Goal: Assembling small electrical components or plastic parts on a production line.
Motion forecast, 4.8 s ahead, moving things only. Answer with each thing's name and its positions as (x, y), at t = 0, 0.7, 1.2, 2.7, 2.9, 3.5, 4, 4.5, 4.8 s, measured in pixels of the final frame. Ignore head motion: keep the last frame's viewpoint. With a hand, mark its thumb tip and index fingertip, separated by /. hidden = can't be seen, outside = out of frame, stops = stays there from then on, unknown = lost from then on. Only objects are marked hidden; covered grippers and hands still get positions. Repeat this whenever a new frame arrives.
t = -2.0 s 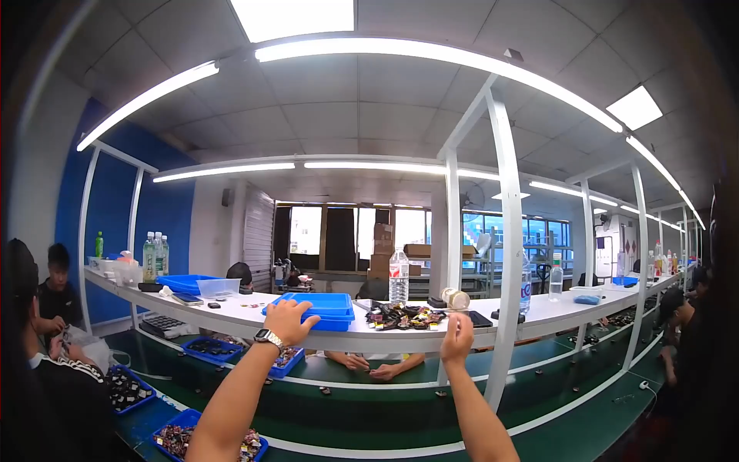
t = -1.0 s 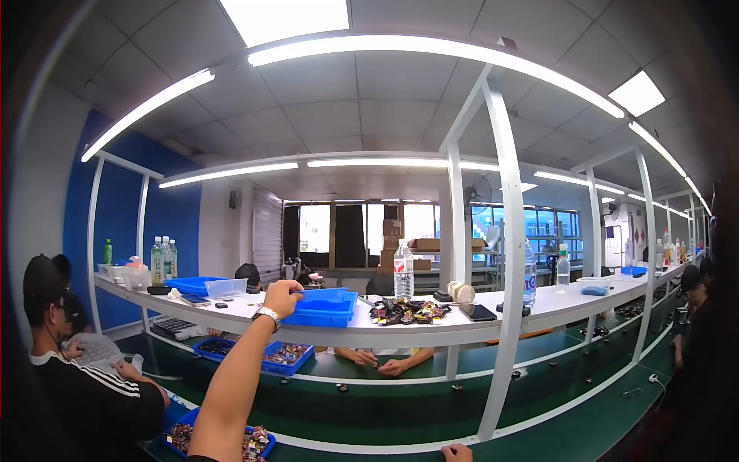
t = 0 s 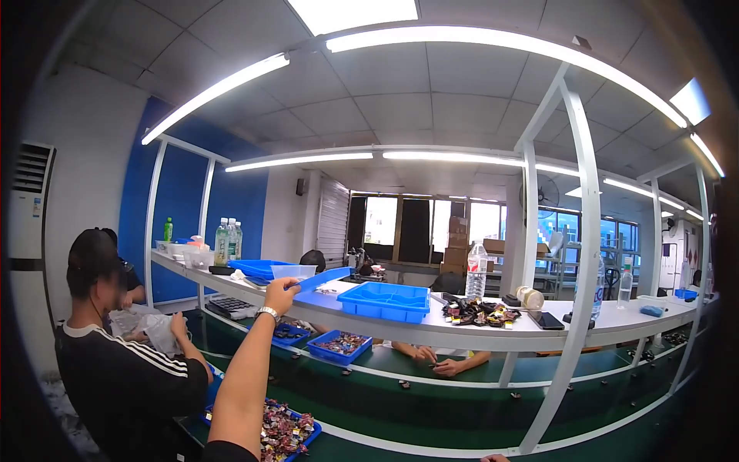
shallow blue plastic tray: (320, 280) (322, 284) (325, 293) (313, 293) stops
left hand: (299, 287)/(297, 283) (305, 292)/(304, 288) (324, 288)/(328, 275) (376, 307)/(381, 296) (364, 346)/(369, 342) (332, 390)/(331, 387) (305, 397)/(304, 386) (320, 402)/(324, 393) (378, 446)/(390, 439)

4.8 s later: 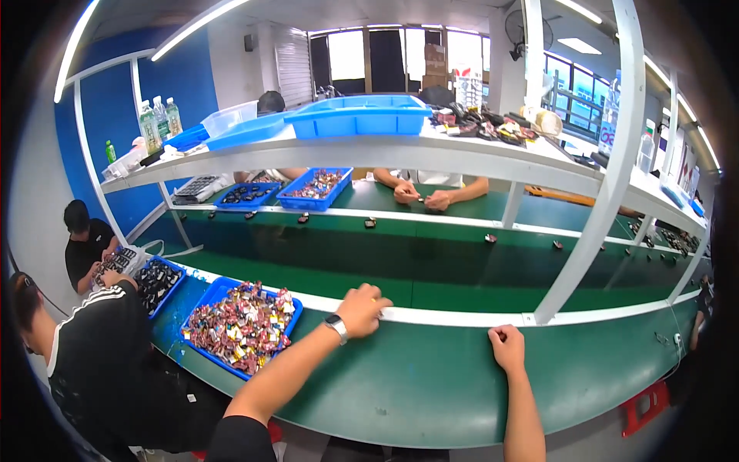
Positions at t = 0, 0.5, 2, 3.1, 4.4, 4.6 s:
small black electronic module with yellow battery: hidden (439, 384) (407, 341) (408, 335) stops
left hand: (374, 314)/(388, 304) (432, 400)/(442, 392) (401, 332)/(410, 325) stops
right hand: (493, 333)/(495, 335) (494, 330)/(496, 331) (412, 337)/(410, 328) (412, 342)/(412, 337) stops

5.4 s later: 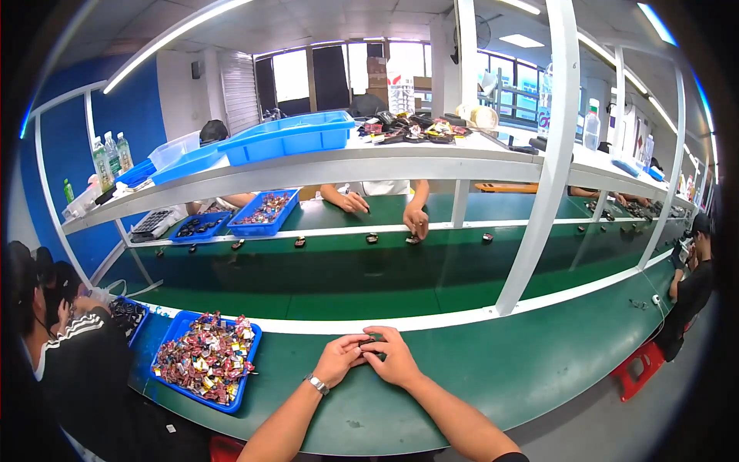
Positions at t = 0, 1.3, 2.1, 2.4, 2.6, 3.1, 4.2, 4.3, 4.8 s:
small black electronic module with yellow battery: (366, 348) (339, 350) (336, 355) (335, 357) (338, 358) (358, 359) (408, 314) (415, 298) (479, 302)
left hand: (361, 348)/(368, 336) (363, 343)/(370, 334) (363, 343)/(370, 334) (363, 344)/(369, 333) (363, 342)/(369, 334) (364, 343)/(368, 336) (353, 341)/(357, 339) (355, 340)/(358, 338) (343, 339)/(347, 338)
right hand: (367, 354)/(364, 348) (373, 347)/(374, 342) (371, 346)/(371, 341) (371, 346)/(368, 341) (371, 345)/(370, 340) (372, 344)/(372, 334) (417, 303)/(423, 306) (421, 300)/(425, 297) (390, 309)/(399, 316)

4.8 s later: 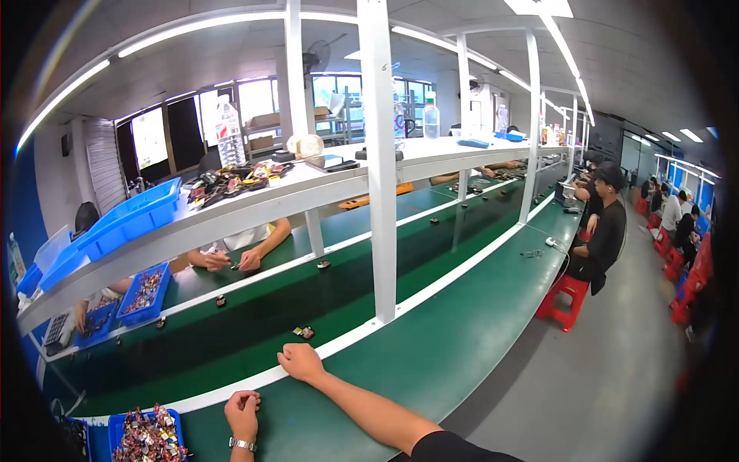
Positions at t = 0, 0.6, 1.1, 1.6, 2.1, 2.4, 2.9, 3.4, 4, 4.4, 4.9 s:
right hand: (280, 354)/(291, 358) (285, 360)/(290, 363) (282, 360)/(287, 363) (282, 362)/(287, 364) (282, 362)/(286, 364) (282, 362)/(286, 364) (271, 349)/(286, 356) (328, 191)/(345, 202) (308, 164)/(327, 146) (276, 193)/(289, 172) (309, 164)/(314, 163)

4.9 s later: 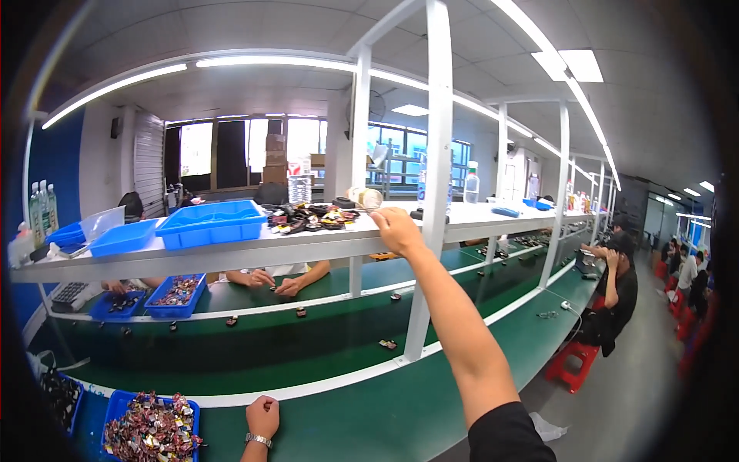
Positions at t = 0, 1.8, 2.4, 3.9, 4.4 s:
small wired module with red circuit board: hidden (341, 407) (341, 407) (287, 420) (283, 420)
small gray plastic part: hidden (306, 356) (287, 419) hidden hidden
left hand: (273, 403)/(273, 404) (265, 403)/(265, 405) (269, 404)/(269, 407) (280, 425)/(278, 413) (280, 424)/(275, 412)
right hand: (371, 216)/(374, 215) (315, 363)/(315, 357) (297, 419)/(294, 411) (313, 407)/(309, 404) (311, 405)/(306, 401)

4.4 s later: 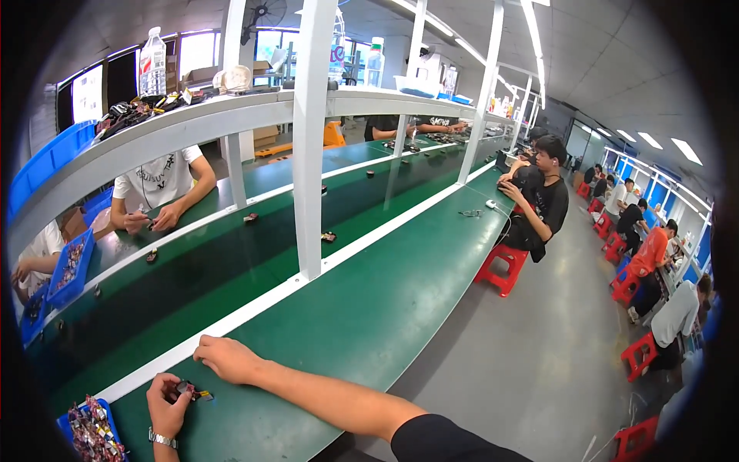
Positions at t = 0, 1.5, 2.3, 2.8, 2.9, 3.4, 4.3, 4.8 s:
small wired module with red circuit board: (187, 390) (176, 387) (189, 375) (199, 375) (186, 379) (175, 384) (181, 385) (186, 384)
left hand: (186, 395)/(176, 383) (180, 384)/(175, 370) (183, 388)/(172, 358) (192, 386)/(181, 363) (186, 388)/(174, 363) (185, 396)/(173, 374) (189, 393)/(179, 375) (186, 391)/(179, 380)
right hand: (207, 363)/(201, 360) (207, 366)/(200, 361) (209, 360)/(202, 355) (203, 382)/(189, 373) (199, 385)/(188, 378) (190, 389)/(190, 383) (193, 391)/(192, 384) (193, 387)/(192, 378)

